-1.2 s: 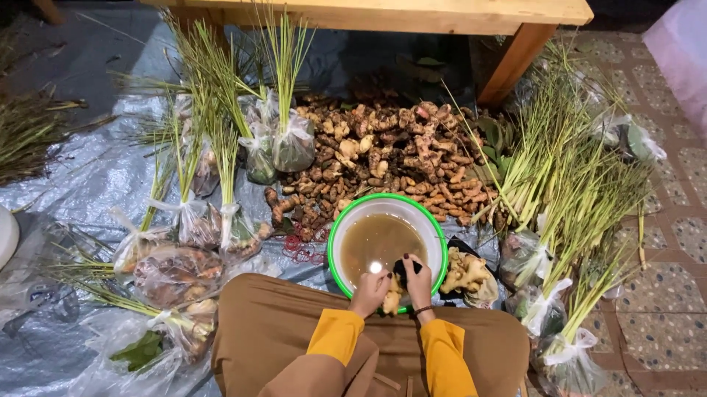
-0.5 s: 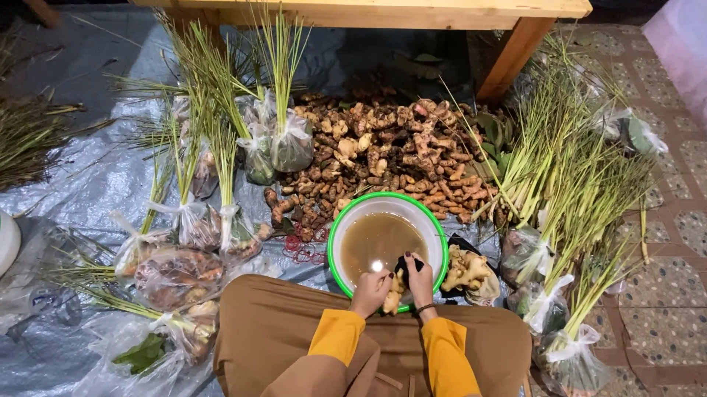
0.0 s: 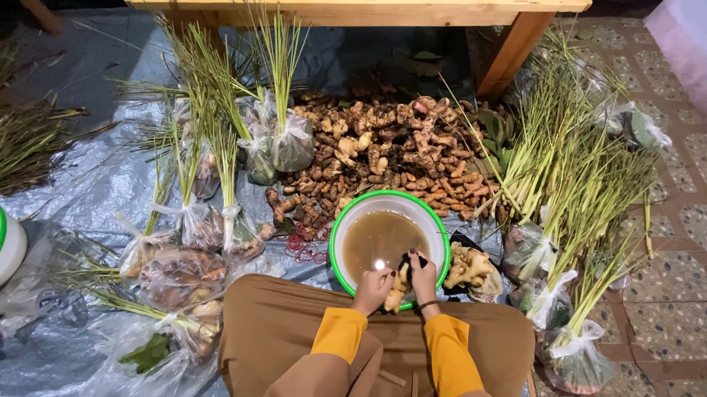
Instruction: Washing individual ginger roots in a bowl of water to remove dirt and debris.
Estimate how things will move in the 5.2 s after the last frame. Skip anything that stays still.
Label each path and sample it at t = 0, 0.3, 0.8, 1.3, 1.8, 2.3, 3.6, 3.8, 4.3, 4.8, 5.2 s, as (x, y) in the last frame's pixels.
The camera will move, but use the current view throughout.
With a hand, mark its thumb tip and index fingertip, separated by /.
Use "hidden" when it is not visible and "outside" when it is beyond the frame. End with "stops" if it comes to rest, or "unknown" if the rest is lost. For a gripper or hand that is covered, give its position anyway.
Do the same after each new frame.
knobby pale ginger root: (397, 289) (396, 287) (400, 289) (398, 291) (398, 289) (399, 285) (395, 268) (390, 273) (397, 272) stops
left hand: (392, 275)/(395, 284) (389, 272)/(393, 282) (394, 274)/(396, 283) (392, 274)/(390, 285) (392, 274)/(393, 284) (392, 271)/(393, 281) (395, 269)/(392, 270) (391, 272)/(391, 271) (408, 289)/(397, 271) stops
right hand: (411, 248)/(409, 262) (396, 258)/(401, 253) (415, 247)/(409, 255) (406, 251)/(406, 264) (400, 252)/(404, 259) (423, 243)/(408, 251) (415, 254)/(413, 259) (389, 258)/(395, 249) (412, 244)/(413, 263) (386, 261)/(395, 257) (396, 249)/(402, 264)

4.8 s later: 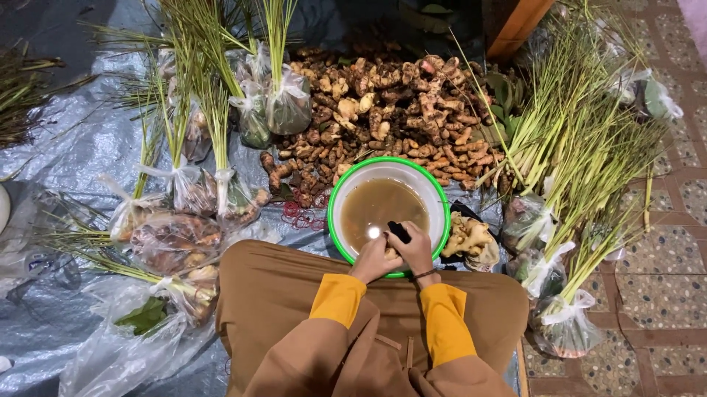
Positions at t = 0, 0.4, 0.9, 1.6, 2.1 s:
knobby pale ginger root: (392, 249) (394, 247) (398, 228) (394, 225) (392, 221)
black scrubbing pad: (399, 232) (405, 227) (414, 229) (414, 222) (402, 228)
left hand: (404, 260)/(390, 248) (406, 262)/(391, 249) (384, 243)/(391, 225) (391, 237)/(389, 227) (385, 233)/(381, 224)
right hand: (385, 233)/(393, 228) (395, 221)/(401, 236) (417, 208)/(413, 217) (437, 212)/(419, 204) (398, 220)/(394, 221)

